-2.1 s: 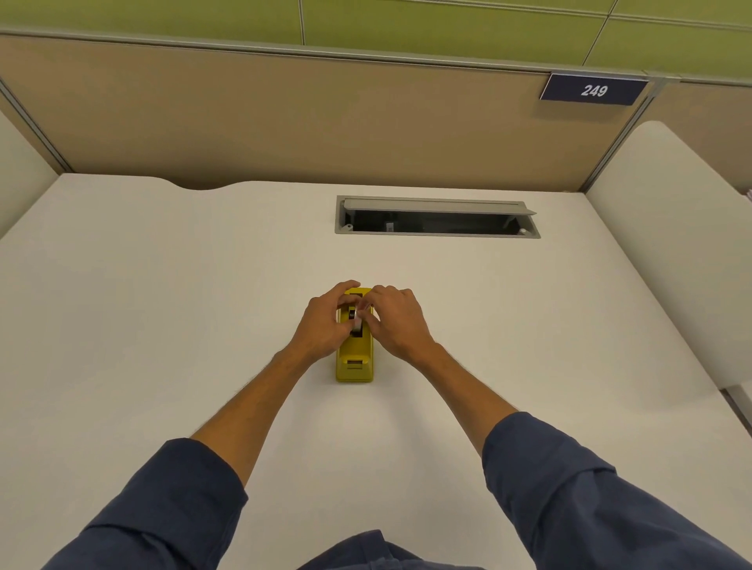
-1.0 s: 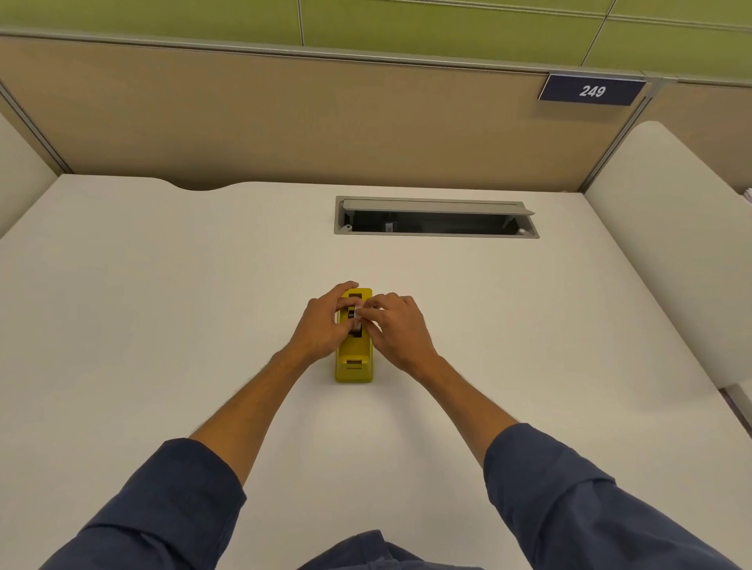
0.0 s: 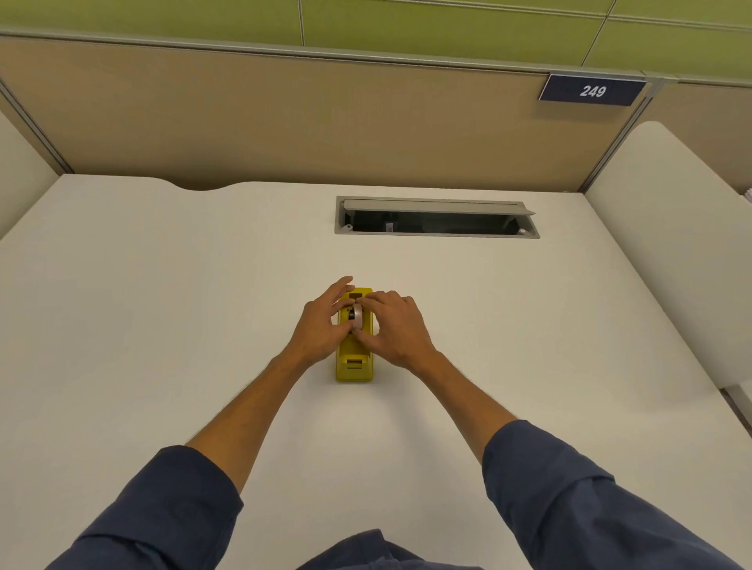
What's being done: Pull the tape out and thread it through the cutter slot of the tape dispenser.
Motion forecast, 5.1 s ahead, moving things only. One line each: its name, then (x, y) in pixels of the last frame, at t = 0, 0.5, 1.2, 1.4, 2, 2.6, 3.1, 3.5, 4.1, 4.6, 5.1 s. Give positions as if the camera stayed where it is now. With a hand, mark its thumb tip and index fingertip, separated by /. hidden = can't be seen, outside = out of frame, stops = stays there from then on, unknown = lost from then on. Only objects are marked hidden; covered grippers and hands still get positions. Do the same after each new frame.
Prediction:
clear tape roll on black spool: (357, 316) (357, 314) (357, 306) (359, 306) (361, 318) (360, 308) (359, 305) (360, 301) (361, 299) (355, 305) (355, 307)
left hand: (361, 319)/(350, 279) (354, 336)/(338, 304) (359, 324)/(346, 296) (363, 318)/(353, 296) (354, 326)/(359, 308) (358, 319)/(361, 292) (351, 318)/(356, 291) (363, 317)/(358, 286) (362, 314)/(354, 284) (351, 322)/(358, 295) (352, 325)/(357, 299)
right hand: (353, 324)/(357, 301) (354, 321)/(356, 302) (354, 313)/(357, 294) (353, 316)/(361, 296) (367, 326)/(365, 306) (357, 314)/(364, 308) (355, 309)/(362, 307) (354, 301)/(362, 302) (354, 302)/(362, 305) (351, 306)/(357, 313) (352, 310)/(359, 317)

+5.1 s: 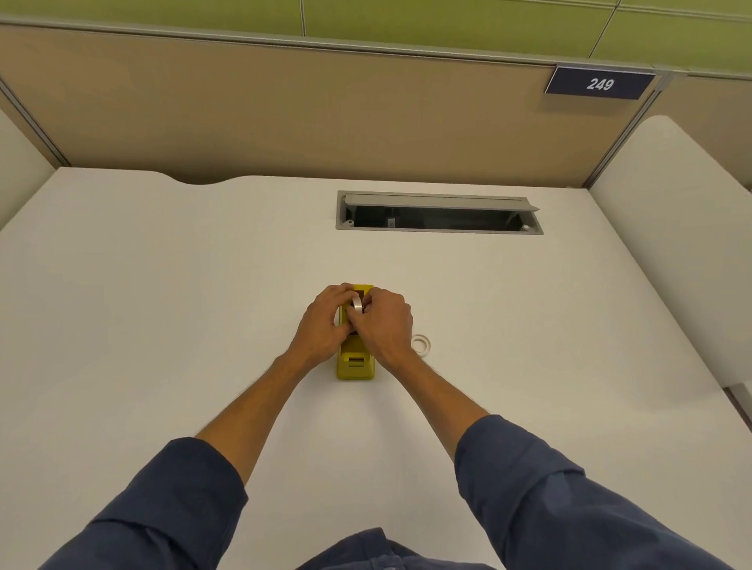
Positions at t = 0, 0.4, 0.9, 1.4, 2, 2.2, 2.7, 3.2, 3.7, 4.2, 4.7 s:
left hand: (354, 323)/(359, 296) (351, 325)/(361, 299) (361, 326)/(358, 294) (363, 321)/(359, 293) (364, 322)/(361, 293) (364, 321)/(361, 292) (363, 323)/(360, 292) (363, 327)/(360, 293) (355, 324)/(356, 294) (351, 324)/(354, 293) (346, 329)/(344, 292)
right hand: (354, 307)/(361, 314) (353, 313)/(359, 310) (358, 323)/(362, 301) (359, 309)/(359, 304) (360, 300)/(357, 301) (361, 304)/(356, 306) (360, 300)/(359, 301) (364, 303)/(363, 304) (362, 314)/(363, 318) (360, 329)/(361, 329) (361, 338)/(361, 338)

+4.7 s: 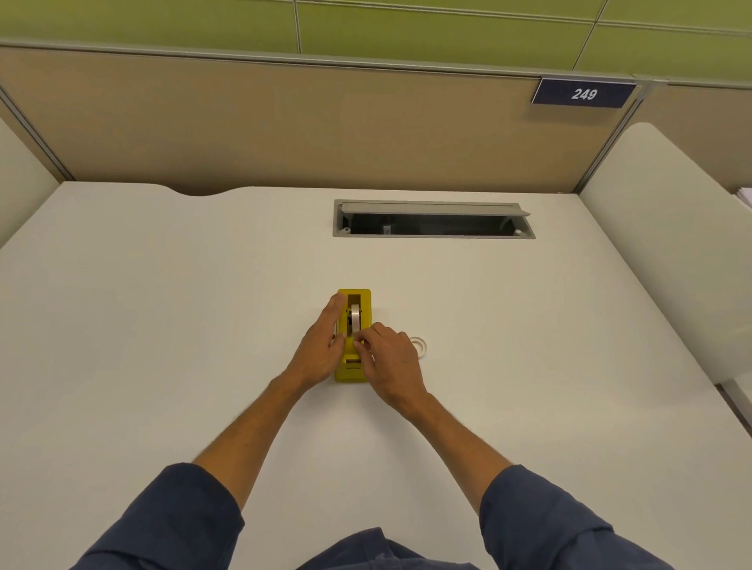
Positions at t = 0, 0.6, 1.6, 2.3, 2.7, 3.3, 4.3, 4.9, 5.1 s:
left hand: (343, 331)/(341, 295) (363, 371)/(350, 325) (357, 365)/(352, 348) (355, 366)/(345, 344) (354, 366)/(344, 344) (350, 365)/(345, 344) (352, 365)/(350, 345) stops
right hand: (358, 340)/(358, 340) (358, 339)/(357, 337) (360, 357)/(361, 355) (358, 368)/(359, 363) (358, 373)/(359, 365) (360, 373)/(363, 366) (355, 335)/(354, 346) stops

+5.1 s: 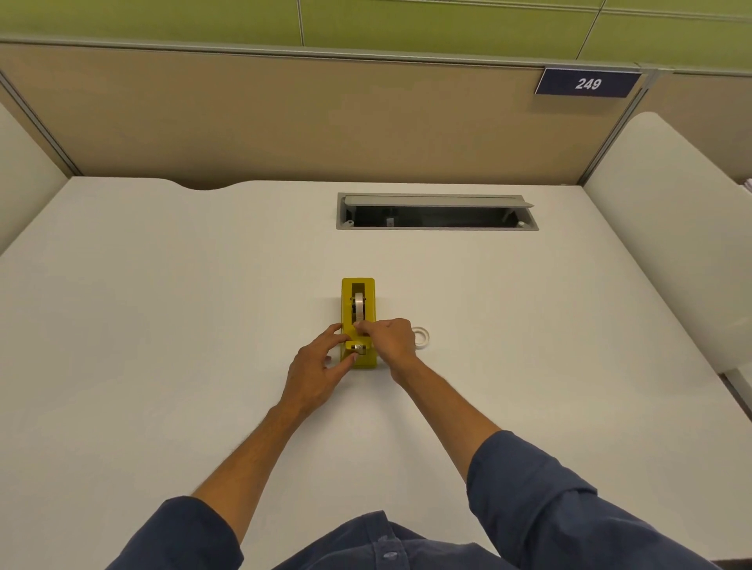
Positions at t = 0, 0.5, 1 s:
right hand: (357, 323)/(359, 335) (365, 314)/(369, 336) (356, 354)/(363, 341)

